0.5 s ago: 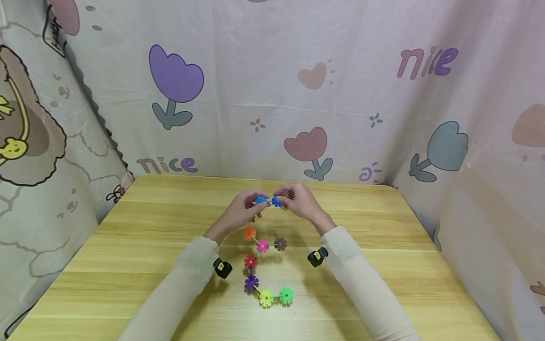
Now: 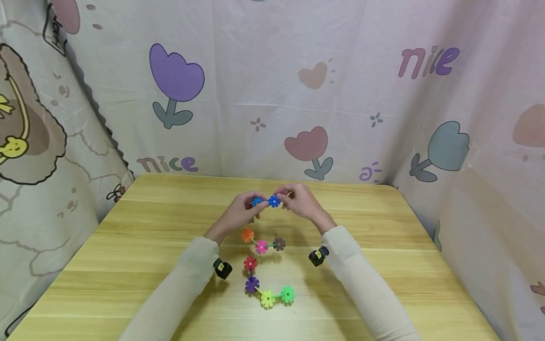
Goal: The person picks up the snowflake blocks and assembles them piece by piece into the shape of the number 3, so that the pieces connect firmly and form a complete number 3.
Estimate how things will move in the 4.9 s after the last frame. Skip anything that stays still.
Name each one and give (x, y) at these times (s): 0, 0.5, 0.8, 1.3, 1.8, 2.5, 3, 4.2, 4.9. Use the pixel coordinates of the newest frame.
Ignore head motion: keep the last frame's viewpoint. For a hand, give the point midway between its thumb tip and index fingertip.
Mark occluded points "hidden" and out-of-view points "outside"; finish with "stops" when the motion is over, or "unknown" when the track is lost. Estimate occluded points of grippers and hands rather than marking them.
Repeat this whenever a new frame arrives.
dark blue snowflake block: (274, 201) (271, 201) (270, 201) (270, 200) (271, 199) (269, 194) stops
light blue snowflake block: hidden (289, 205) (288, 205) (291, 207) (291, 207) (282, 195) (277, 194) (277, 197) (275, 198)
left hand: (262, 204) (260, 203) (260, 201) (262, 200) (262, 200) (260, 195) (258, 190) (261, 194) (259, 195)
right hand: (270, 198) (281, 199) (283, 207) (282, 211) (283, 210) (274, 197) (269, 195) (274, 196) (308, 207)

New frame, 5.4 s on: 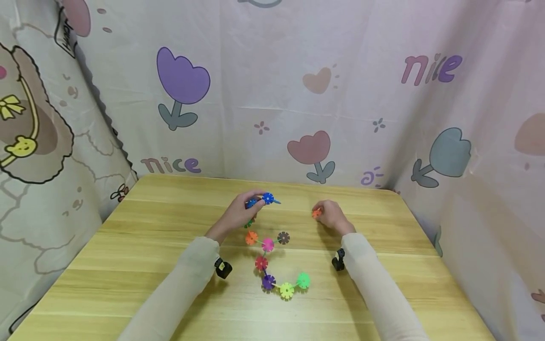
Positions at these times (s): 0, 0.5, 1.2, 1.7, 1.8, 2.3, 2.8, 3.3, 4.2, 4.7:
multicolored snowflake block assembly: (268, 244) (269, 245) (270, 246) (271, 246) (271, 247) (276, 247) (278, 248) (275, 244) (269, 228) (266, 214)
dark blue snowflake block: (267, 198) (269, 199) (270, 199) (270, 200) (270, 200) (271, 200) (268, 202) (263, 198) (245, 193) (237, 196)
light blue snowflake block: (277, 202) (277, 203) (278, 203) (278, 203) (278, 202) (279, 203) (276, 204) (271, 200) (254, 192) hidden
orange snowflake block: (317, 213) (305, 210) (288, 207) (287, 205) (286, 205) (286, 207) (283, 208) (280, 202) (261, 191) (253, 199)
left hand: (261, 199) (261, 199) (262, 199) (262, 200) (262, 200) (266, 202) (263, 203) (256, 197) (240, 190) (232, 191)
right hand: (310, 216) (298, 209) (280, 204) (279, 204) (279, 204) (278, 205) (275, 203) (278, 204) (269, 252) (277, 222)

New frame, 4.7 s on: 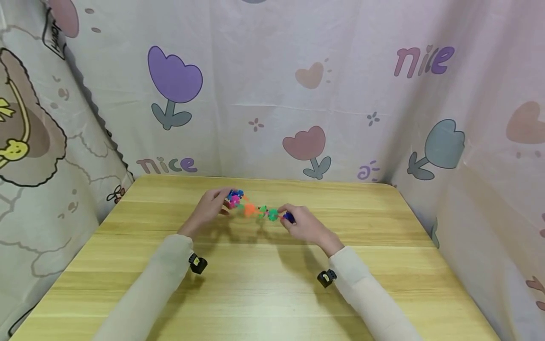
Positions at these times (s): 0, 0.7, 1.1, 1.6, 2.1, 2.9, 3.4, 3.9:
multicolored snowflake block assembly: (262, 211) (267, 207) (268, 209) (271, 213) (275, 217) (279, 226) stops
dark blue snowflake block: (232, 194) (231, 199) (227, 195) (237, 193) (253, 191) (265, 200) stops
orange snowflake block: (249, 196) (238, 208) (233, 210) (238, 210) (249, 206) (258, 209) stops
left hand: (227, 189) (225, 201) (224, 199) (236, 199) (247, 194) (253, 206) stops
right hand: (273, 219) (275, 209) (277, 211) (281, 222) (278, 228) (281, 239) stops

